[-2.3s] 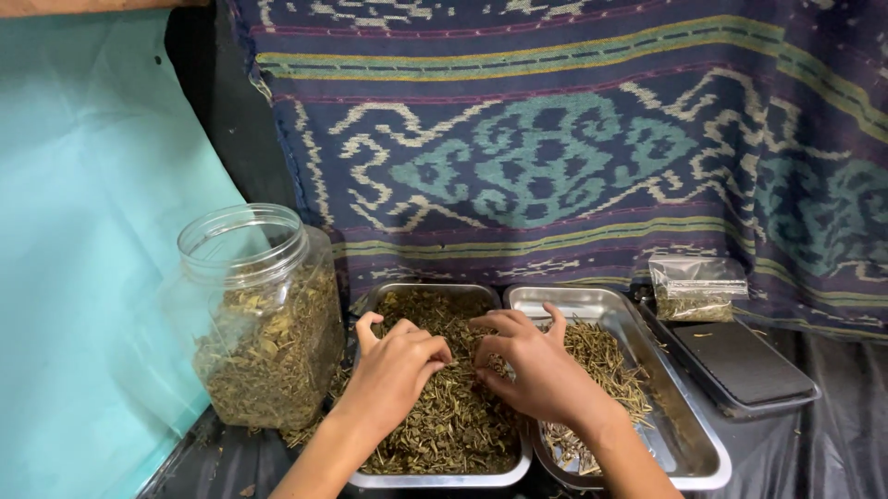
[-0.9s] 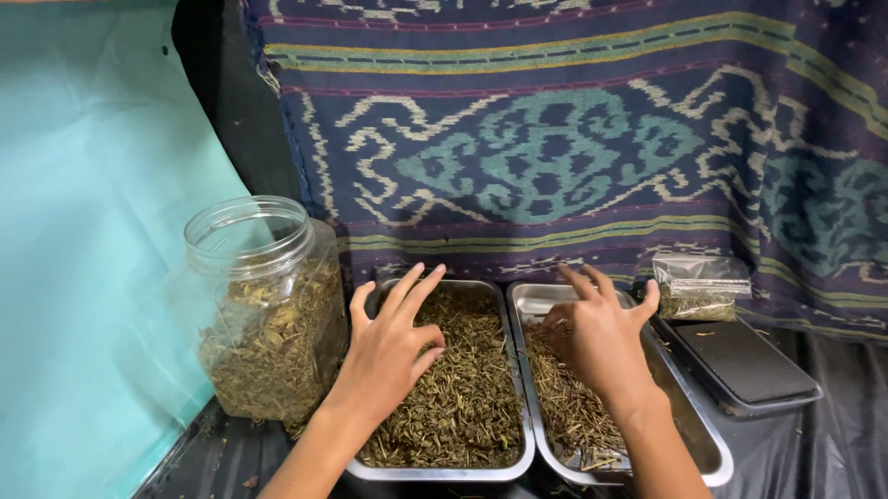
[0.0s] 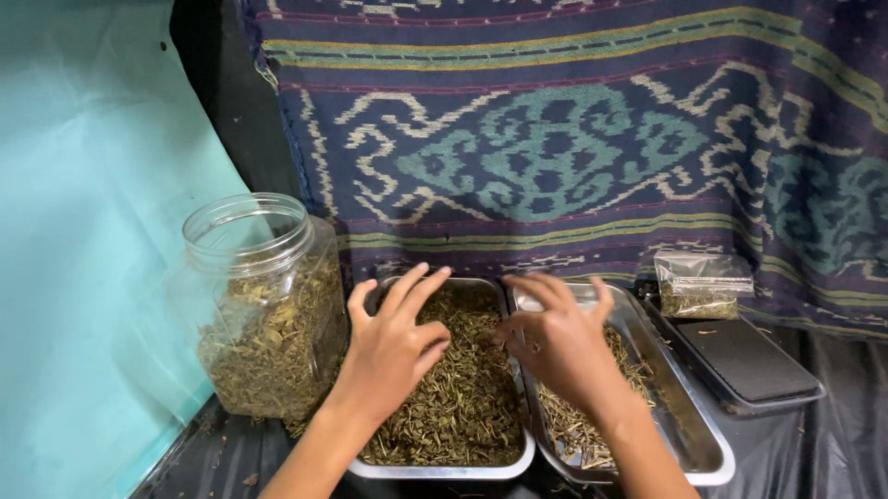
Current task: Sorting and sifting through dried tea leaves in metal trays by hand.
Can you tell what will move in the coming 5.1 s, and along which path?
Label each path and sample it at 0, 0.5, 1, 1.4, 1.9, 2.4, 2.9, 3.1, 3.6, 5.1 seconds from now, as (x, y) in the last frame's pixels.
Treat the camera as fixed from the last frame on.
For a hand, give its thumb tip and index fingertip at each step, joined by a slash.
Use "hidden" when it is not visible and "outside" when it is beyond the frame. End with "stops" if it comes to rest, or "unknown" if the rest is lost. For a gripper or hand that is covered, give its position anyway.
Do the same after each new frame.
left hand: (446, 345)/(446, 344) (437, 341)/(437, 341) (442, 350)/(442, 346) (460, 363)/(457, 348) (455, 350)/(453, 346) (439, 346)/(439, 342) (437, 344)/(435, 346) (439, 346)/(437, 346) (445, 352)/(441, 347) (448, 359)/(442, 358)
right hand: (503, 345)/(495, 336) (537, 359)/(506, 336) (499, 365)/(492, 356) (484, 361)/(485, 355) (478, 363)/(478, 348) (510, 340)/(506, 330) (504, 369)/(504, 362) (492, 380)/(496, 379) (507, 353)/(502, 344) (495, 361)/(498, 360)

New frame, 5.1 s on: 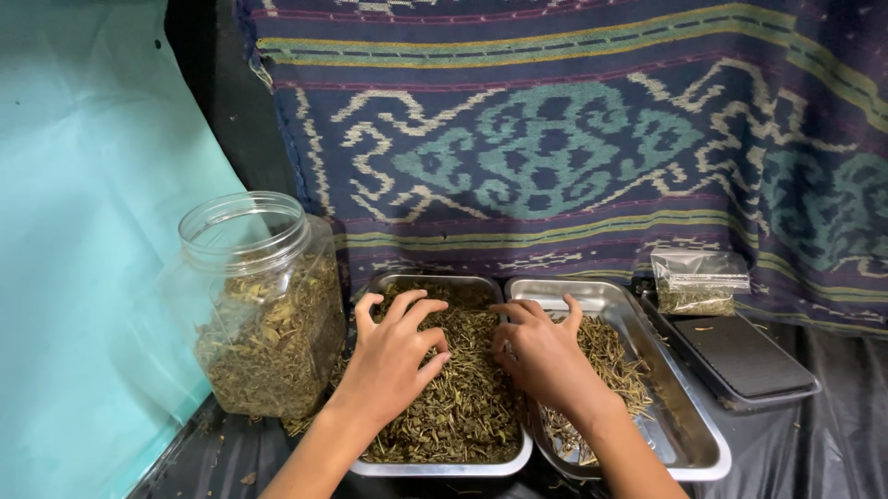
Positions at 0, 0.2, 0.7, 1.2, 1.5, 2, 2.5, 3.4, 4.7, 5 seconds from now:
left hand: (447, 357)/(441, 356) (446, 355)/(440, 355) (445, 358)/(439, 353) (452, 348)/(450, 345) (456, 345)/(458, 339) (444, 347)/(448, 342) (435, 346)/(433, 344) (437, 349)/(435, 349) (446, 364)/(446, 353) (452, 365)/(456, 349)
right hand: (494, 358)/(496, 358) (506, 367)/(500, 359) (504, 346)/(499, 348) (486, 349)/(488, 338) (460, 361)/(459, 352) (494, 343)/(494, 338) (548, 354)/(536, 343) (497, 351)/(495, 348) (492, 358)/(492, 347) (477, 370)/(472, 350)

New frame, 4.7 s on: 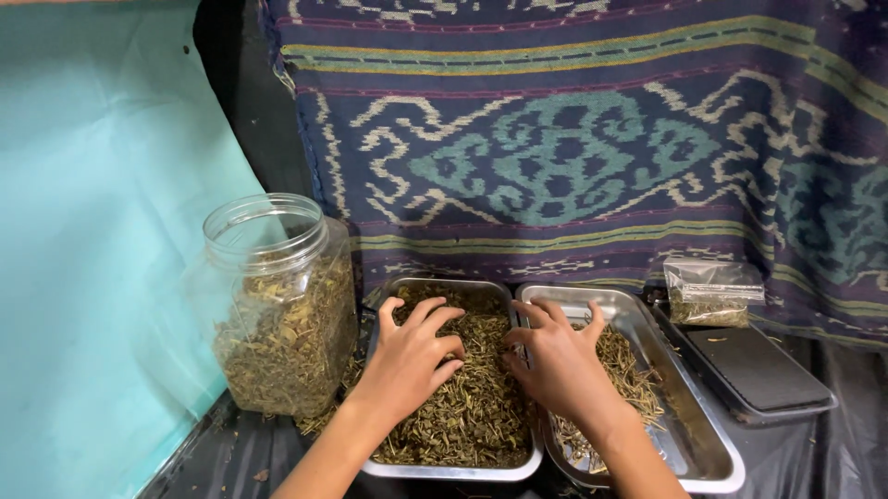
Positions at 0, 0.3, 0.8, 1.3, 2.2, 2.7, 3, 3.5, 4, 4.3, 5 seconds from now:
left hand: (457, 367)/(458, 356) (463, 368)/(467, 352) (476, 360)/(479, 346) (461, 341)/(464, 334) (316, 218)/(325, 223) (460, 343)/(458, 338) (448, 356)/(446, 354) stops
right hand: (504, 362)/(504, 351) (488, 373)/(484, 354) (482, 362)/(480, 352) (489, 351)/(487, 348) (492, 356)/(491, 348) (486, 382)/(486, 375) (489, 368)/(489, 366) (538, 351)/(521, 337) (483, 392)/(479, 384) (480, 389)/(476, 381) (467, 383)/(468, 382)

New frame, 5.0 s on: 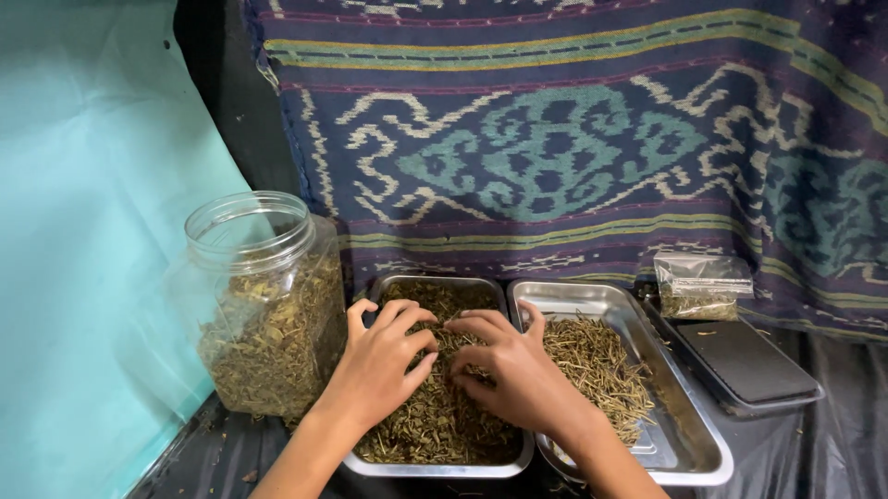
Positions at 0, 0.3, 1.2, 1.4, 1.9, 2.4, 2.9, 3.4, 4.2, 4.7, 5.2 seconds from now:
small dried tea leaf: hidden hidden hidden hidden hidden (440, 333) (272, 200) hidden hidden hidden hidden
left hand: (433, 357)/(431, 354) (456, 374)/(446, 362) (427, 349)/(427, 345) (427, 350)/(427, 345) (426, 353)/(423, 352) (432, 341)/(433, 335) (260, 211)/(258, 213) (367, 247)/(363, 246) (434, 363)/(431, 357) (438, 363)/(434, 359) (440, 379)/(434, 378)
right hand: (458, 381)/(458, 380) (460, 369)/(464, 363) (527, 342)/(525, 338) (528, 349)/(525, 336) (486, 359)/(487, 349) (480, 364)/(481, 355) stops

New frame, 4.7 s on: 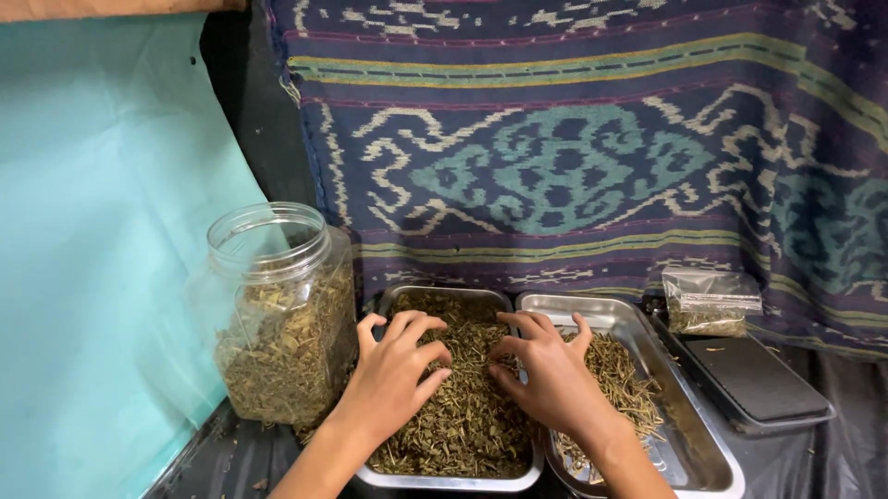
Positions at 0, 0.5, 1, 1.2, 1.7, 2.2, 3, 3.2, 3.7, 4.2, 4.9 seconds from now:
left hand: (447, 374)/(443, 369) (448, 390)/(443, 389) (447, 396)/(441, 392) (455, 385)/(454, 382) (461, 379)/(460, 372) (447, 367)/(450, 360) (441, 366)/(440, 366) (442, 369)/(442, 369) (476, 392)/(482, 370) (448, 362)/(450, 356) (441, 358)/(443, 358)
right hand: (490, 374)/(490, 365) (489, 376)/(490, 365) (488, 379)/(487, 367) (486, 377)/(487, 363) (479, 383)/(472, 373) (499, 365)/(494, 359) (506, 404)/(511, 397) (513, 395)/(506, 396) (487, 385)/(484, 380) (493, 454)/(481, 358) (488, 381)/(484, 353)

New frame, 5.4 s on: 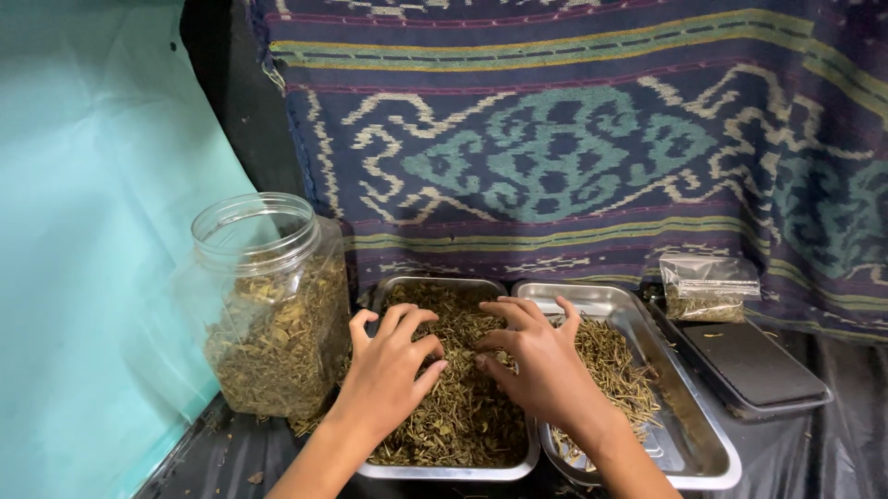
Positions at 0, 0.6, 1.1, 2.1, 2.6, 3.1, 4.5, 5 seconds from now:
small dried tea leaf: hidden hidden hidden hidden (466, 360) (433, 316) hidden hidden
left hand: (443, 365)/(436, 362) (455, 364)/(455, 360) (431, 350)/(431, 348) (437, 356)/(437, 356) (459, 367)/(457, 360) (426, 327)/(427, 311) (461, 342)/(463, 336) (465, 363)/(463, 357)
right hand: (480, 364)/(478, 354) (469, 370)/(469, 364) (528, 351)/(521, 347) (488, 365)/(486, 360) (477, 369)/(473, 360) (481, 370)/(480, 357) (477, 377)/(475, 371) (477, 366)/(479, 363)

